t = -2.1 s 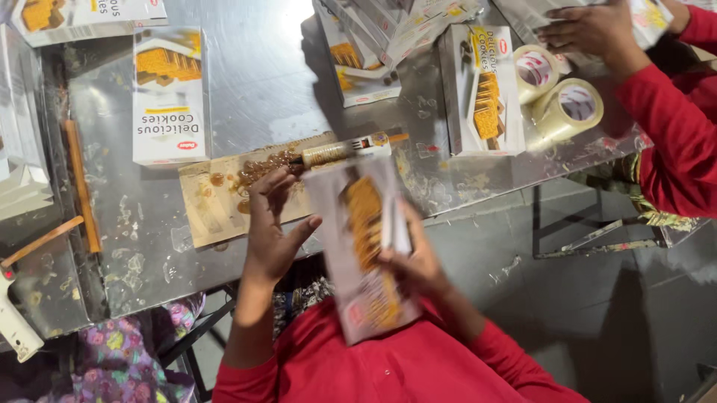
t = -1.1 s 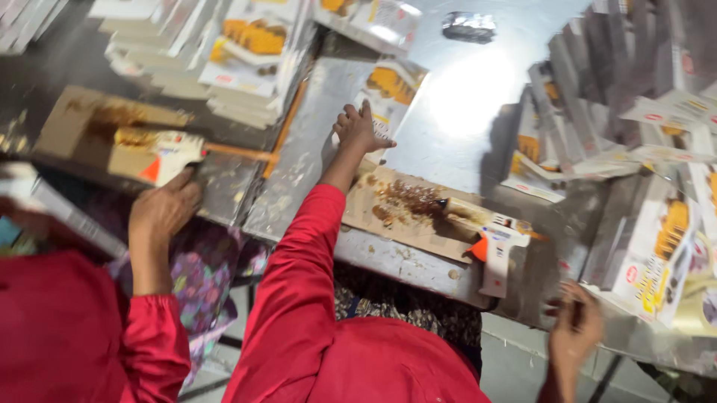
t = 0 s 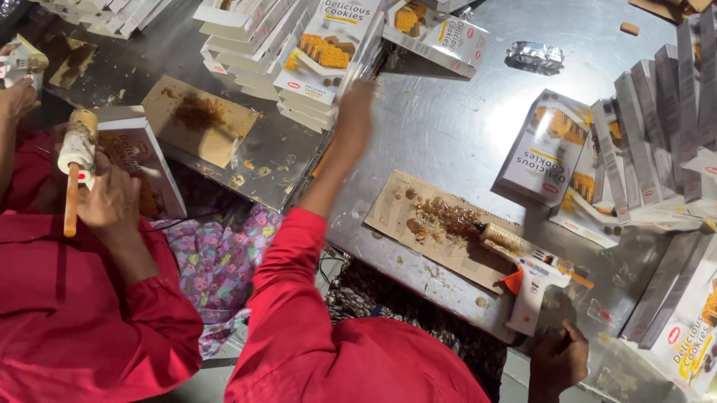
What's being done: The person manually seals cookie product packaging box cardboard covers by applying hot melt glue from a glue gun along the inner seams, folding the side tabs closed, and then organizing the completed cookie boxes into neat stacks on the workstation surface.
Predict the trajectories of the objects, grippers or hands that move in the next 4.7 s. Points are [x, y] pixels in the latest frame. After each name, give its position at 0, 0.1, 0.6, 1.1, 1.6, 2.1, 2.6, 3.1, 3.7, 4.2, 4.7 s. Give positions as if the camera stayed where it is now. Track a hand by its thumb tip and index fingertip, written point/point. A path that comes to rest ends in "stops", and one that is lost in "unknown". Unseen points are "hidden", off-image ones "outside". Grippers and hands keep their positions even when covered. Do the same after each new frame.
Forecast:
white hot glue gun: [532, 272] [532, 272] [532, 272] [532, 272] [532, 272] [532, 272] [532, 272] [552, 275] [559, 289] [504, 297] [500, 292]
white cookie box: [333, 47] [327, 34] [321, 104] [401, 288] [379, 314] [390, 345] [404, 348] [378, 302] [383, 289] [391, 291] [393, 290]
left hand: [371, 102]/[380, 87] [322, 82]/[323, 73] [364, 69]/[367, 66] [410, 189]/[427, 159] [412, 293]/[380, 232] [391, 244]/[402, 232] [426, 285]/[412, 245] [394, 275]/[362, 235] [404, 264]/[384, 227] [410, 274]/[397, 233] [415, 275]/[404, 233]
right hand: [558, 329]/[564, 325] [555, 326]/[562, 322] [517, 312]/[545, 305] [443, 278]/[503, 241] [462, 267]/[479, 222] [495, 271]/[478, 268] [506, 277]/[478, 272] [533, 311]/[557, 291] [518, 327]/[527, 298] [480, 333]/[471, 309] [478, 330]/[478, 315]

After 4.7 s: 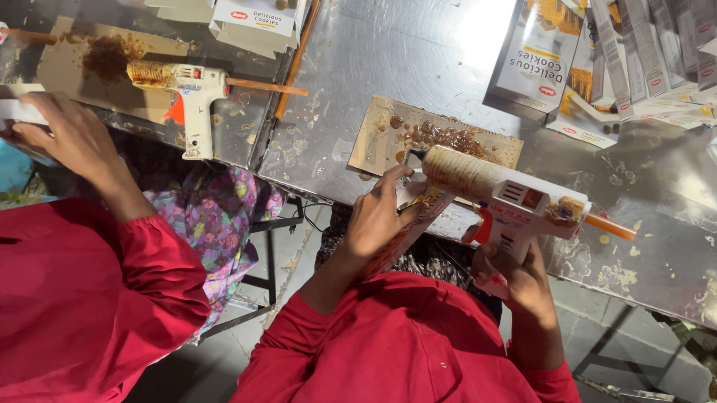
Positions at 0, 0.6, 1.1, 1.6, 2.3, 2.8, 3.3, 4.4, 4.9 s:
white hot glue gun: [518, 204] [528, 209] [533, 204] [488, 169] stops
white cookie box: [409, 224] [412, 217] [413, 213] [447, 244] [440, 260] [437, 264] [447, 261] [551, 57] [551, 57]
left hand: [418, 207]/[400, 165] [421, 206]/[403, 166] [421, 204]/[401, 165] [451, 209]/[415, 163] [431, 197]/[426, 155] [432, 206]/[437, 154] [439, 205]/[427, 174] [497, 44]/[496, 8] [239, 18]/outside
right hand: [491, 247]/[489, 233] [501, 250]/[508, 225] [511, 242]/[517, 222] [540, 208]/[560, 182] [488, 221]/[496, 168] [487, 224]/[487, 192] [497, 224]/[512, 201] [592, 270]/[599, 269] [589, 267]/[594, 268]

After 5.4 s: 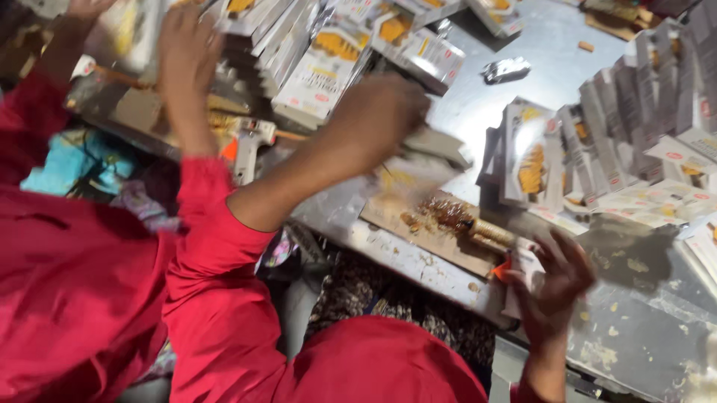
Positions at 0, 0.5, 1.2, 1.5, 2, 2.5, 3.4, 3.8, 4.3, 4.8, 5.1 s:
white hot glue gun: [515, 251] [521, 251] [529, 251] [533, 251] [528, 252] [522, 251] [484, 246] [498, 250] [488, 247] [523, 246] [495, 230]
white cookie box: [417, 162] [459, 289] [450, 296] [419, 271] [394, 263] [391, 259] [400, 264] [400, 258] [403, 257] [418, 254] [445, 286]
left hand: [409, 127]/[416, 121] [424, 232]/[428, 216] [442, 250]/[428, 216] [412, 257]/[384, 210] [397, 250]/[379, 214] [397, 242]/[381, 207] [405, 245]/[394, 205] [406, 241]/[393, 204] [402, 244]/[395, 205] [414, 235]/[390, 201] [432, 246]/[411, 207]
right hand: [514, 278]/[568, 255] [503, 258]/[519, 235] [523, 248]/[503, 235] [529, 276]/[552, 259] [526, 266]/[531, 265] [503, 284]/[503, 268] [463, 285]/[457, 260] [476, 289]/[481, 266] [468, 287]/[470, 264] [527, 267]/[523, 268] [529, 253]/[543, 230]

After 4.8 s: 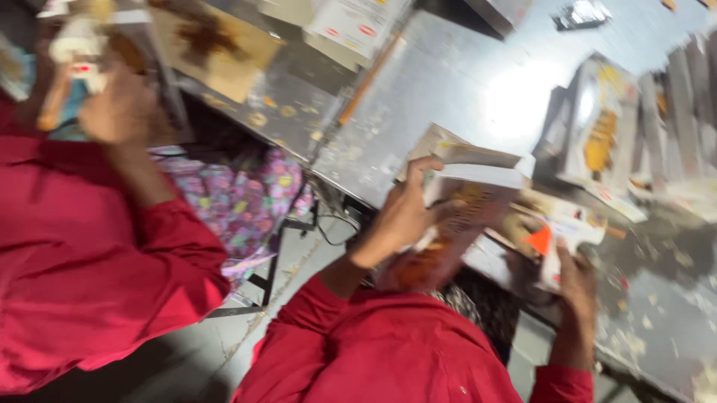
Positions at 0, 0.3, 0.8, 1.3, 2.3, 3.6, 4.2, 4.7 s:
white hot glue gun: [563, 226] [554, 213] stops
white cookie box: [454, 224] [482, 266] [471, 269] [473, 276] [482, 279] [613, 106] stops
white cookie box: [358, 17] [358, 17] [358, 17] [358, 17] [358, 17] [358, 17] outside [542, 248]
left hand: [458, 205]/[433, 164] [487, 221]/[461, 174] [468, 199]/[459, 188] [460, 205]/[463, 164] [467, 215]/[461, 192] [536, 113]/[527, 73] [341, 9]/[342, 8] [471, 168]/[471, 156]
right hand: [559, 247]/[552, 247] [577, 235]/[598, 213] [536, 218]/[538, 212] [521, 236]/[542, 186] [519, 245]/[533, 224] [582, 314]/[590, 316] [575, 297]/[568, 310] [449, 265]/[498, 226]

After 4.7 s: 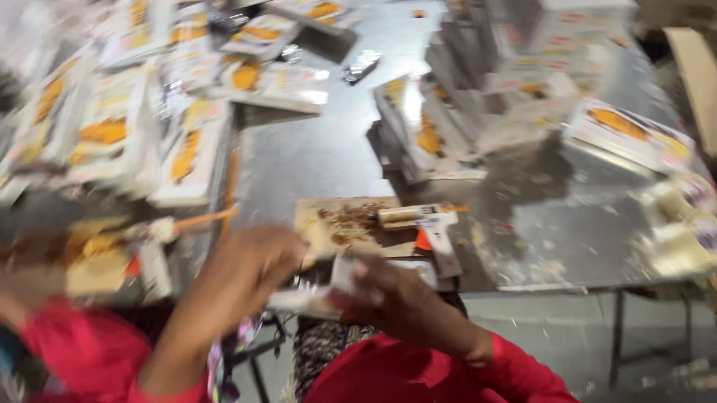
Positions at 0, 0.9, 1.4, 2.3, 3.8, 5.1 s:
white hot glue gun: [429, 223] [429, 223] [440, 218] [428, 243] [407, 245] [409, 216]
white cookie box: [347, 285] [361, 314] [341, 301] [312, 293] [312, 291] [371, 309]
left hand: [295, 252]/[295, 242] [310, 253]/[310, 244] [344, 283]/[296, 258] [331, 275]/[298, 252] [334, 277]/[306, 248] [358, 261]/[338, 241]
right hand: [358, 318]/[359, 271] [384, 238]/[371, 236] [448, 238]/[456, 213] [424, 282]/[417, 250] [407, 288]/[397, 259] [412, 255]/[425, 222]

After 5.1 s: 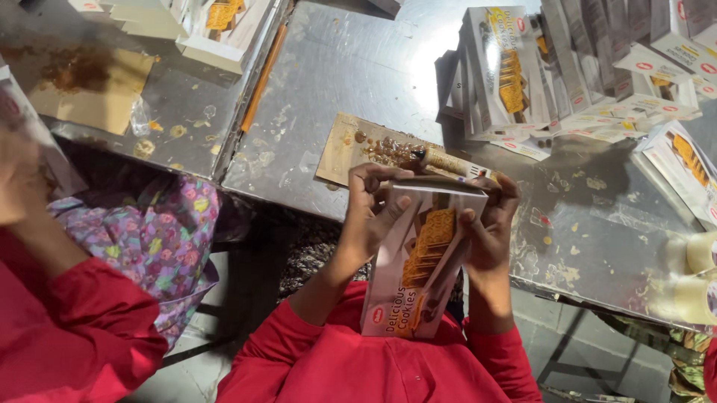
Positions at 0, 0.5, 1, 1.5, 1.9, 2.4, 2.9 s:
white cookie box: [423, 257] [422, 264] [421, 262] [460, 253] [510, 86] [551, 61] [551, 61]
white cookie box: [226, 22] [226, 22] [226, 22] [226, 22] [226, 22] [226, 22] outside
left hand: [408, 199]/[392, 170] [419, 213]/[424, 164] [413, 213]/[405, 189] [429, 256]/[404, 205] [462, 102]/[442, 78] [434, 96]/[432, 68] [226, 50]/[221, 40]
right hand: [469, 212]/[494, 182] [462, 232]/[453, 197] [462, 224]/[468, 201] [492, 222]/[517, 204] [554, 260]/[586, 258] [547, 271]/[558, 270] [545, 282]/[556, 277]

